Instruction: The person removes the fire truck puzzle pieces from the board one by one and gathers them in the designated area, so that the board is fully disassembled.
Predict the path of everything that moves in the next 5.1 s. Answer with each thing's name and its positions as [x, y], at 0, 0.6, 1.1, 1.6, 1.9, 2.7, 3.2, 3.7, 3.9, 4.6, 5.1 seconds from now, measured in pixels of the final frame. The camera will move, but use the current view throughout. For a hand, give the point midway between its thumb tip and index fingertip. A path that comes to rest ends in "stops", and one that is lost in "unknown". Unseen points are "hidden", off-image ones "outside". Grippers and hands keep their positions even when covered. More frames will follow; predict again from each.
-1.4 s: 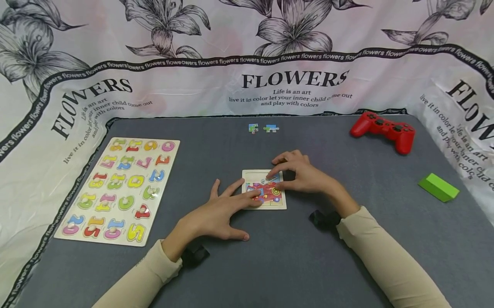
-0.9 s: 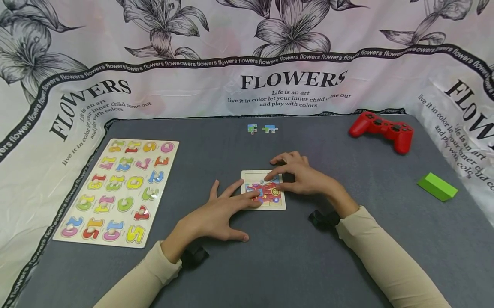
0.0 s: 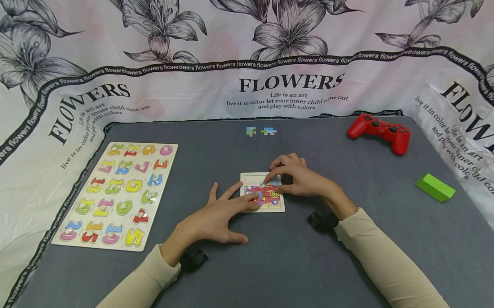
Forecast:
blue sky corner puzzle piece: [273, 181] [272, 179] [273, 179] [274, 180] [274, 179] [276, 176] [278, 171] [283, 164] [286, 160] [291, 140] [292, 135]
right hand: [274, 186] [273, 182] [274, 182] [275, 181] [275, 181] [277, 177] [280, 172] [285, 165] [287, 160] [294, 140] [295, 134]

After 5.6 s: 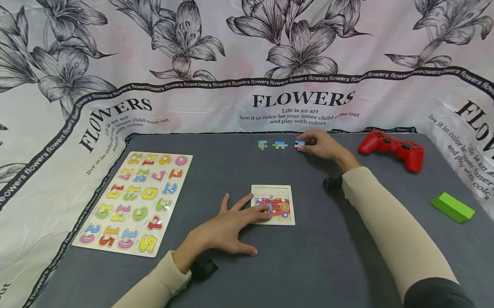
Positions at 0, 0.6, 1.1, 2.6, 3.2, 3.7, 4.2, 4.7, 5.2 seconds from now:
right hand: [302, 144] [297, 145] [300, 144] [303, 145] [279, 180] [278, 183] [278, 183] [279, 182] [276, 185]

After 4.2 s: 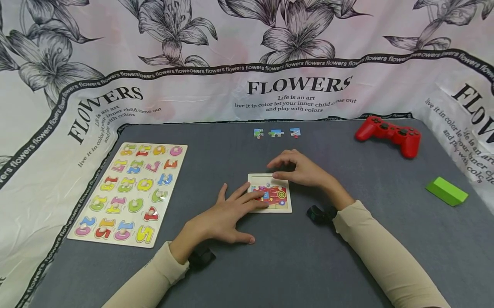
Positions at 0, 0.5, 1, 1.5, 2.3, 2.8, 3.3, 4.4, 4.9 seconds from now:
left hand: [266, 221] [260, 213] [255, 216] unknown
right hand: [275, 172] [275, 171] [273, 175] [268, 182] [266, 188] stops

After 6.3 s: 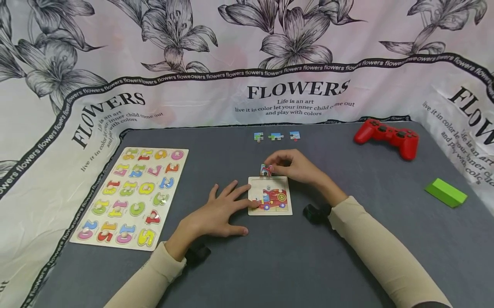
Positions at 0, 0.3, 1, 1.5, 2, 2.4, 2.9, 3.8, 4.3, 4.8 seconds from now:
red puzzle piece with truck windshield: [266, 170] [265, 161] [260, 151] stops
right hand: [271, 167] [269, 158] [265, 148] [264, 151] [265, 152] [266, 150] [265, 150] [271, 151] [280, 160] [279, 173]

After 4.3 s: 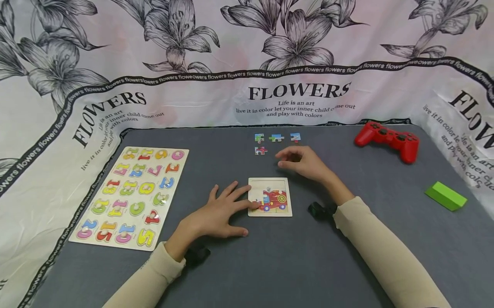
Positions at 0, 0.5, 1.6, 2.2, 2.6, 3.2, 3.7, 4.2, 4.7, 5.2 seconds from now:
red and blue puzzle piece with truck cab: [270, 196] [270, 196] [269, 195] [269, 195] [270, 195] [269, 195] [269, 195] [269, 188] [273, 182] [277, 167]
right hand: [281, 161] [280, 174] [273, 192] [273, 192] [272, 194] [272, 195] [271, 194] [272, 187] [276, 181] [280, 165]

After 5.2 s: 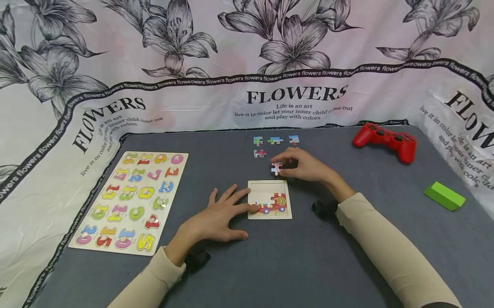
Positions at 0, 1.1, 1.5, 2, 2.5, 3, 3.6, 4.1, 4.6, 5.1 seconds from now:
red and blue puzzle piece with truck cab: [276, 169] [275, 155] stops
right hand: [279, 168] [278, 153] [281, 154] [282, 153] [282, 153] [284, 152] [288, 171] [282, 188] [281, 198] [281, 199]

